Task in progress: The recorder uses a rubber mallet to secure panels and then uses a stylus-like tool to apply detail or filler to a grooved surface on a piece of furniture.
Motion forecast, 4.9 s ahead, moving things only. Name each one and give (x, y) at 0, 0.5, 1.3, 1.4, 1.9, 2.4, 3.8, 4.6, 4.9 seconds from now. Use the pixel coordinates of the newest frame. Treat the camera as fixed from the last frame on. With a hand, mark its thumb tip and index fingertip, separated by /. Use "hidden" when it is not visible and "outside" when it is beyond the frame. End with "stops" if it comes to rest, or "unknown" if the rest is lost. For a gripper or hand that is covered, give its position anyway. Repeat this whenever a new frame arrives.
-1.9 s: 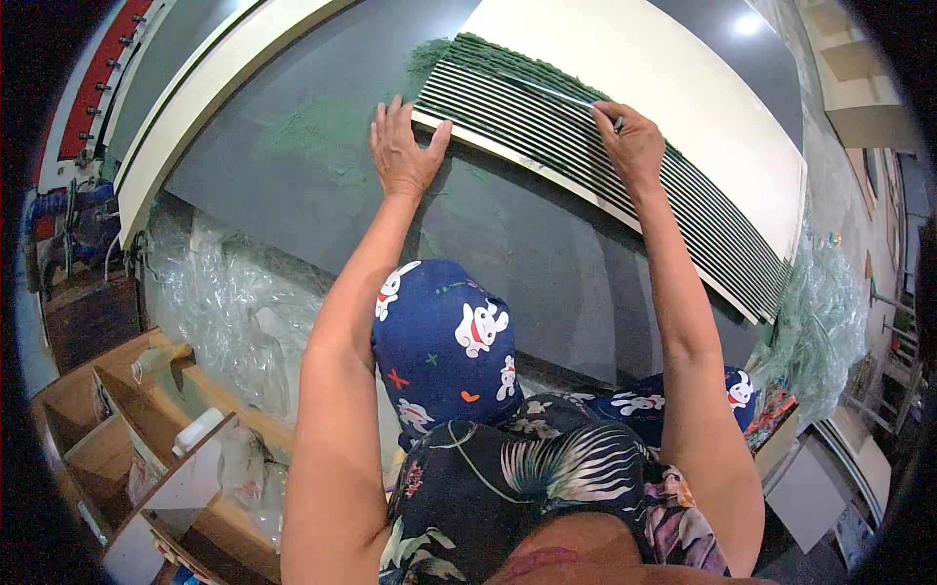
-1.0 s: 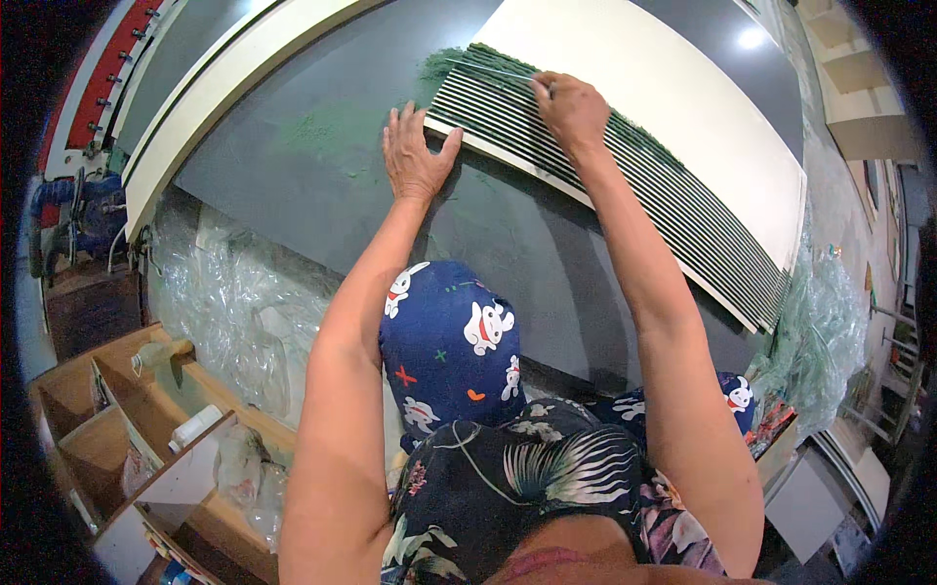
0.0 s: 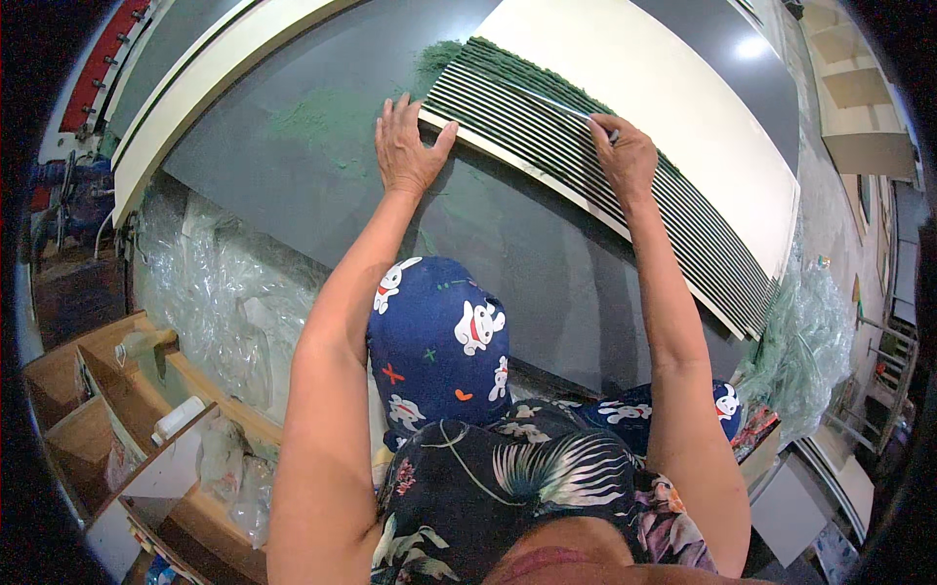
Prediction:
thin metal ruler with sliding stop: (568, 110) (510, 80) (660, 149) (691, 187) (715, 245) (760, 220) (761, 209) (746, 205) (737, 208)
left hand: (452, 125)/(415, 100) (450, 125)/(415, 100) (442, 123)/(408, 87) (457, 121)/(432, 80) (523, 139)/(528, 91) (542, 93)/(518, 43) (392, 62)/(378, 58) (745, 508)/(745, 486) (742, 538)/(740, 506)
right hand: (589, 122)/(593, 119) (535, 89)/(540, 88) (687, 159)/(689, 153) (718, 202)/(718, 195) (745, 268)/(747, 261) (783, 258)/(780, 250) (776, 239)/(771, 233) (760, 235)/(756, 231) (751, 235)/(747, 232)

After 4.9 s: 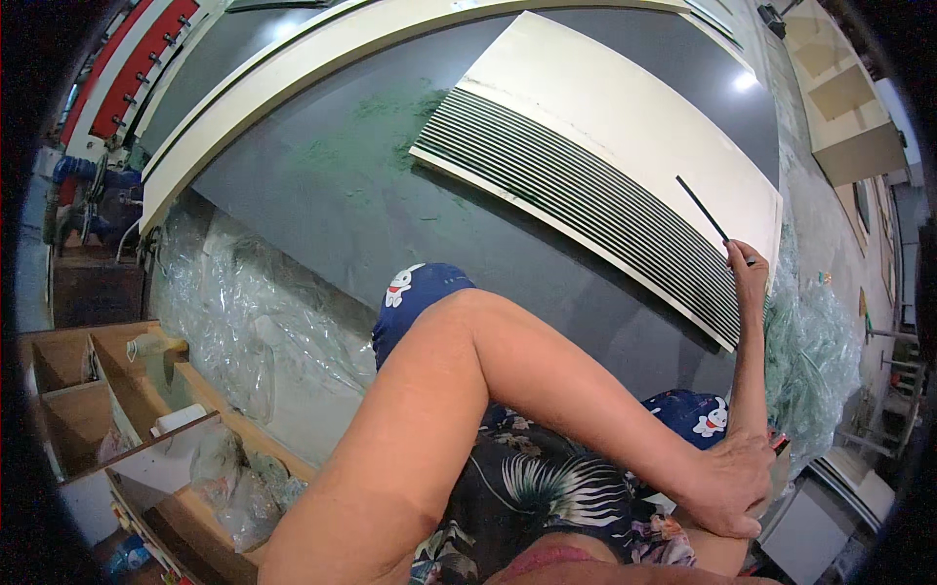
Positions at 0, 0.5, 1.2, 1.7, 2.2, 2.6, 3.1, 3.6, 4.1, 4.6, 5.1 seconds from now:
thin metal ruler with sliding stop: (713, 221) (719, 223) (712, 219) (708, 218) (702, 217) (705, 221) (705, 223) (700, 225) (698, 235) (690, 250) (683, 253)
left hand: (744, 534)/(739, 503) (725, 544)/(727, 499) (718, 548)/(724, 499) (712, 549)/(723, 499) (719, 547)/(723, 496) (716, 554)/(731, 501) (721, 549)/(723, 503) (721, 551)/(730, 504) (753, 467)/(758, 445) (674, 256)/(680, 239) (672, 248)/(671, 242)
right hand: (729, 244)/(727, 243) (732, 246)/(730, 246) (727, 241)/(725, 240) (725, 240)/(721, 239) (721, 242)/(718, 240) (723, 244)/(719, 244) (721, 244)/(717, 243) (718, 247)/(715, 244) (712, 259)/(710, 244) (699, 264)/(704, 255) (686, 268)/(693, 251)

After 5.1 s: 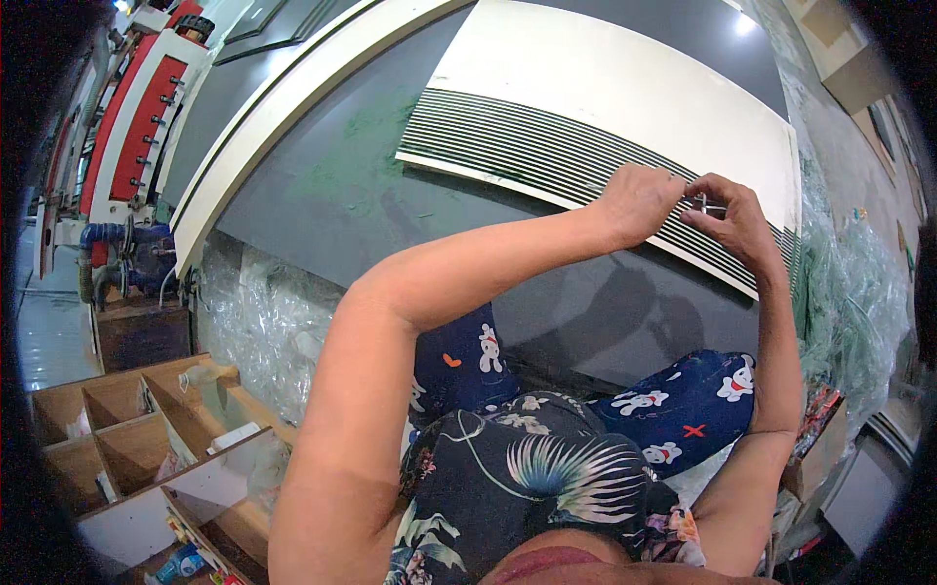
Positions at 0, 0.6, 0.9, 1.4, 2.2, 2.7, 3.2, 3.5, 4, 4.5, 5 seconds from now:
thin metal ruler with sliding stop: (681, 200) (524, 107) (499, 130) (492, 134) (482, 137) (434, 142) (338, 142) (351, 130) (399, 131) (332, 137) (397, 132)
left hand: (669, 197)/(667, 191) (537, 97)/(532, 106) (512, 119)/(510, 129) (498, 117)/(502, 126) (488, 125)/(489, 130) (429, 126)/(429, 126) (324, 130)/(325, 130) (332, 121)/(337, 123) (388, 118)/(393, 121) (323, 123)/(323, 125) (387, 116)/(392, 121)
right hand: (686, 216)/(691, 196) (698, 193)/(698, 165) (695, 194)/(693, 170) (692, 196)/(691, 176) stops

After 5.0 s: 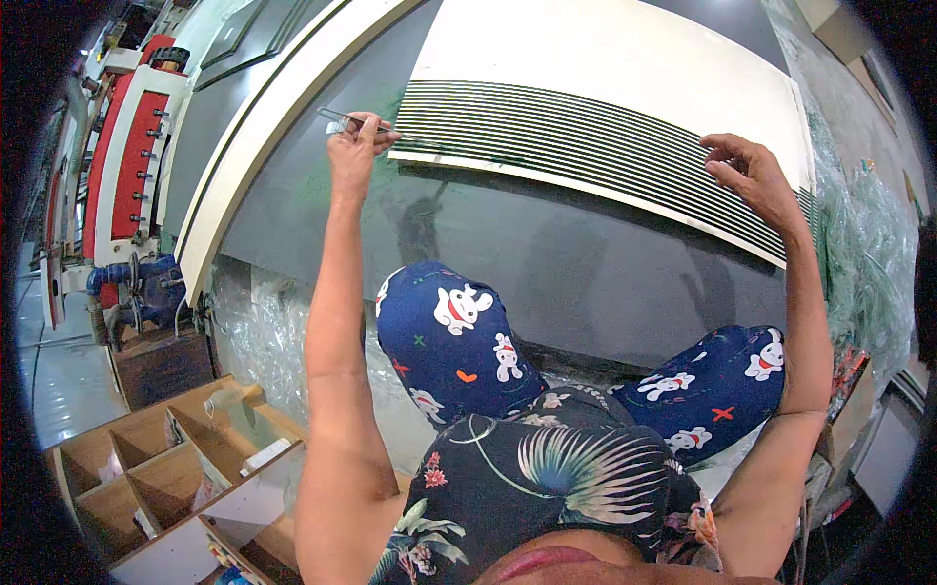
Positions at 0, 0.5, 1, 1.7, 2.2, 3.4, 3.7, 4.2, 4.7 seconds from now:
thin metal ruler with sliding stop: (384, 132) (353, 138) (370, 128) (357, 127) (358, 131) (363, 140) (343, 139) (376, 137) (352, 138)
left hand: (371, 117)/(377, 121) (342, 126)/(346, 128) (360, 116)/(365, 118) (343, 118)/(347, 118) (348, 117)/(353, 118) (348, 133)/(352, 133) (331, 131)/(337, 133) (364, 126)/(368, 127) (341, 131)/(346, 131)

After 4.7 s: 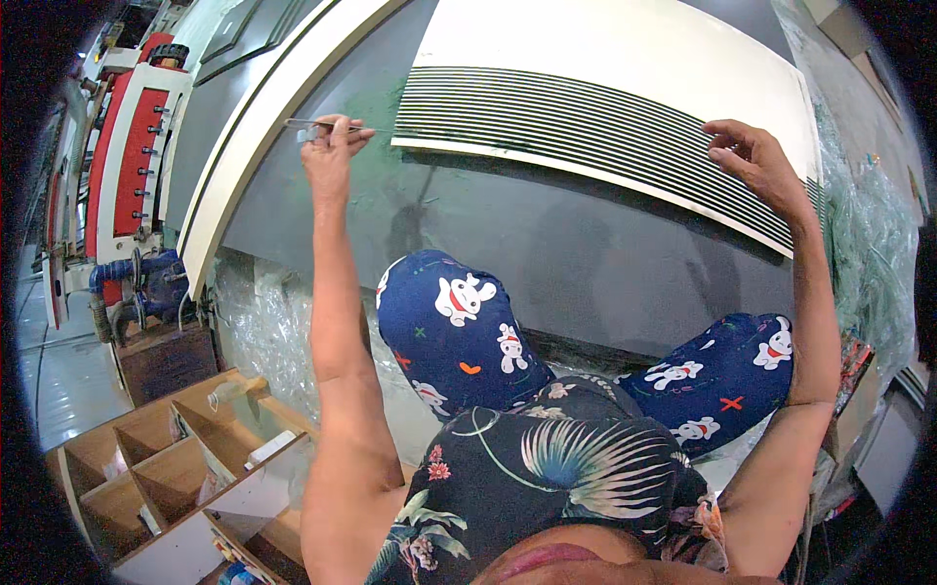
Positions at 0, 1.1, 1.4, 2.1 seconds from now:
thin metal ruler with sliding stop: (351, 127) (364, 129) (404, 126) (368, 108)
left hand: (341, 120)/(346, 121) (353, 120)/(357, 120) (396, 112)/(402, 115) (363, 96)/(368, 98)

